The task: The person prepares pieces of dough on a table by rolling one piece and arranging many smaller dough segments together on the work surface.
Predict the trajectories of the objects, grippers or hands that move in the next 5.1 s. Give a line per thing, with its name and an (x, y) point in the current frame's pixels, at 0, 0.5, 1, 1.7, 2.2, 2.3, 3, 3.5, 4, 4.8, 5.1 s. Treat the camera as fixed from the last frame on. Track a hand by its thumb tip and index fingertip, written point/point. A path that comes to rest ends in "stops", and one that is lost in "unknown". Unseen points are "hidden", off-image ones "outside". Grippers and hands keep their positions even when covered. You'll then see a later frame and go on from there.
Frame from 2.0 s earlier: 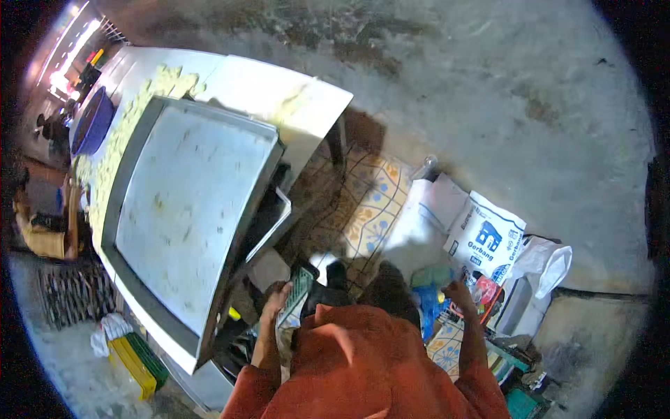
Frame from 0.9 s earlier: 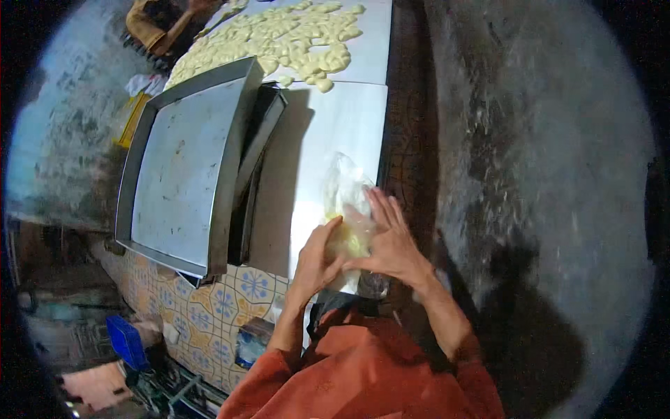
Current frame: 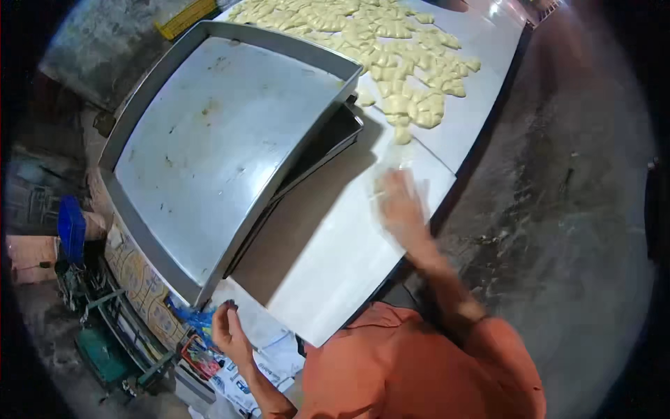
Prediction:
clear plastic bag with yellow grease: (396, 194) (479, 149) (454, 101) (425, 120) hidden hidden hidden hidden (368, 204) stops
squarish dough piece: hidden (465, 62) (465, 62) (465, 62) (465, 62) (465, 62) (465, 62) (465, 62) (465, 62) (472, 23) (424, 11)
small dough clump: hidden hidden hidden hidden hidden hidden hidden hidden (458, 65) (458, 65) (450, 37)
left hand: (232, 309)/(231, 301) (298, 277)/(291, 271) (364, 220)/(353, 216) (345, 218)/(331, 207) (327, 184)/(296, 166) (389, 130)/(361, 106) (474, 97)/(464, 71) (480, 113)/(482, 87) (467, 101)/(462, 92) (454, 45)/(444, 40) (449, 43)/(439, 39)
right hand: (365, 221)/(365, 202) (477, 155)/(483, 138) (454, 115)/(461, 105) (433, 140)/(433, 123) (445, 119)/(438, 114) (468, 102)/(465, 100) (456, 154)/(452, 158) (481, 141)/(476, 144) (486, 82)/(487, 79) (472, 23)/(465, 22) (426, 12)/(423, 10)

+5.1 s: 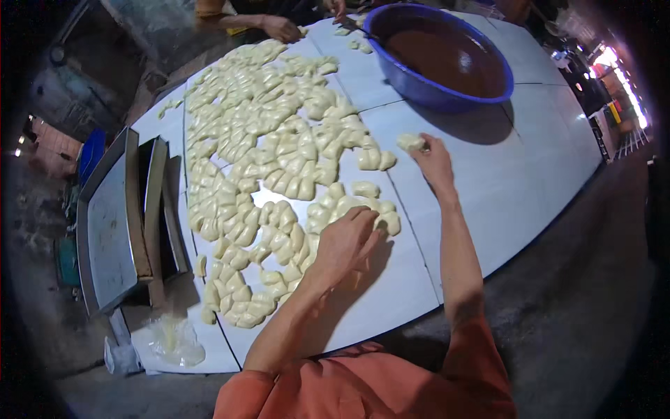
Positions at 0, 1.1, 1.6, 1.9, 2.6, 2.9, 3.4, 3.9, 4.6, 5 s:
clear plastic bag with yellow grease: (173, 340) (173, 340) (173, 340) (173, 340) (233, 332) (383, 295) (393, 272) (444, 211) (440, 223) (440, 223)
small dough clump: (386, 221) (419, 176) (411, 173) stops
left hand: (376, 232)/(372, 216) (415, 192)/(412, 184) (251, 309)/(241, 301) (186, 346)/(165, 349) (161, 367)/(159, 361) (201, 325)/(198, 318) (248, 314)/(247, 305) (287, 309)/(283, 297) (315, 246)/(313, 231) (318, 245)/(321, 234)
right hand: (415, 144)/(421, 135) (431, 168)/(435, 164) (368, 234)/(368, 224) (231, 327)/(222, 311) (253, 338)/(246, 318) (367, 310)/(383, 289) (377, 283)/(389, 261) (438, 217)/(452, 199) (333, 263)/(355, 248) (339, 267)/(352, 255)

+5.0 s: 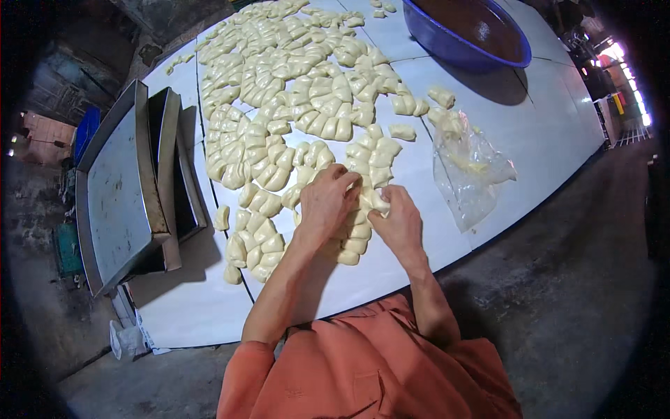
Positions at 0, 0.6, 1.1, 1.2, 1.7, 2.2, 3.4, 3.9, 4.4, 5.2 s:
cluster of dough segments: (376, 201) (465, 230) (470, 260) (489, 274) (216, 300) (186, 303) stops
large cluster of dough segments: (373, 155) (373, 155) (373, 155) (373, 155) (373, 155) (373, 155) (379, 148) (388, 161) (217, 307) (208, 298)
left hand: (354, 188)/(357, 177) (358, 186)/(356, 177) (437, 250)/(448, 216) (464, 284)/(478, 236) (218, 299)/(211, 279) (177, 308)/(162, 305) (374, 162)/(358, 137) (379, 169)/(373, 137) (222, 311)/(207, 289) (206, 302)/(197, 293)
right hand: (374, 212)/(386, 200) (470, 228)/(482, 205) (488, 259)/(503, 210) (502, 273)/(516, 223) (230, 292)/(226, 271) (220, 286)/(220, 275) (377, 160)/(388, 139) (398, 166)/(393, 137) (226, 297)/(215, 281) (217, 275)/(210, 265)

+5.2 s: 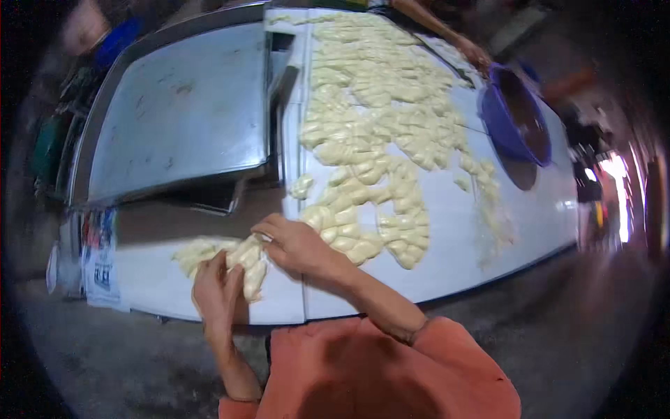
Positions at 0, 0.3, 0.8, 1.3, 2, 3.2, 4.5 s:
small oblong dough piece: (462, 184) (462, 184) (452, 184) (253, 252) (163, 279) stops
small dough piece: (301, 188) (301, 188) (301, 188) (301, 188) (295, 200) (261, 211) (261, 211)
cluster of dough segments: hidden (410, 250) (410, 250) (410, 250) (410, 250) (408, 247) (460, 270)
left hand: (237, 268)/(222, 255) (293, 254)/(281, 235) (377, 247)/(367, 228) (254, 256)/(243, 241) (224, 263)/(213, 249) (396, 230)/(414, 216) (446, 274)/(448, 251)
right hand: (272, 242)/(264, 229) (442, 191)/(449, 180) (454, 186)/(453, 179) (271, 253)/(260, 238) (301, 199)/(303, 192) (421, 239)/(424, 238) (468, 286)/(470, 263)

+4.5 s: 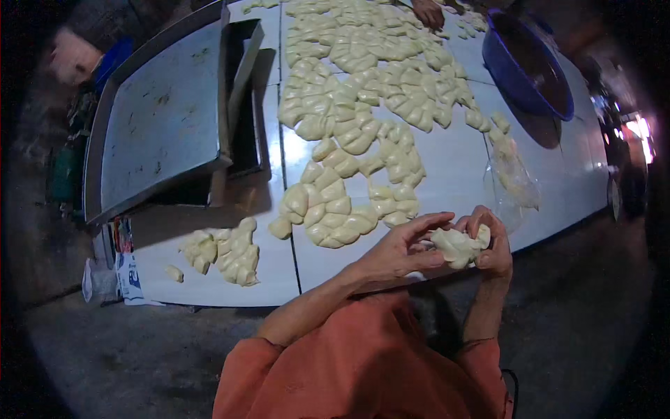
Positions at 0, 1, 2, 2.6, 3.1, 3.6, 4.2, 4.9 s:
cluster of dough segments: (459, 246) (208, 275) hidden (212, 282) stops
stretchy dough clump: (401, 209) (401, 209) (401, 209) (407, 207) (439, 219) (441, 225) (295, 276) (285, 270)
left hand: (443, 250)/(450, 221) (200, 276)/(189, 258) (197, 263)/(181, 242) (383, 214)/(383, 190) (389, 215)/(387, 197) (416, 239)/(415, 230) (280, 260)/(283, 242) (295, 232)/(294, 216)
right hand: (469, 266)/(474, 236) (226, 286)/(234, 276) (567, 333)/(568, 290) (408, 210)/(418, 204) (444, 227)/(445, 222) (429, 235)/(435, 223) (312, 275)/(306, 264) (387, 203)/(399, 195)

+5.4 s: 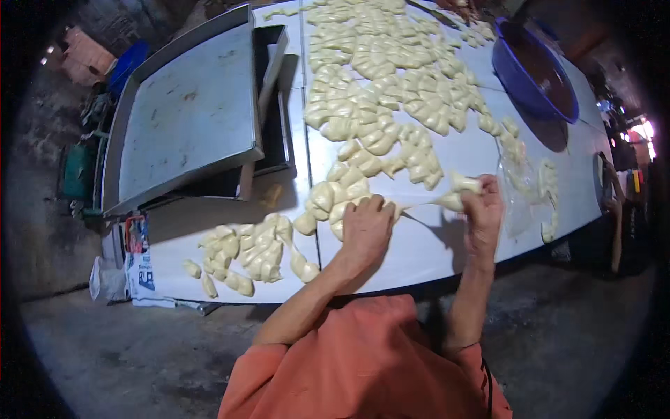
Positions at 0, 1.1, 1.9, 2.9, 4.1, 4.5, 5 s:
small dough lump: (459, 193) (310, 152) stops
clump of dough segments: (427, 172) (427, 172) (428, 171) (425, 181) (322, 253) (315, 253) hidden
left hand: (390, 219)/(389, 212) (381, 234)/(382, 218) (406, 183)/(412, 163) (407, 164)/(408, 162) (318, 251)/(310, 228) (293, 246)/(276, 217) (349, 237)/(342, 212)
right hand: (456, 194)/(465, 178) (518, 160)/(509, 152) (425, 170)/(431, 161) (427, 189)/(431, 184) (336, 256)/(341, 243) (381, 251)/(382, 237) (561, 296)/(554, 275)

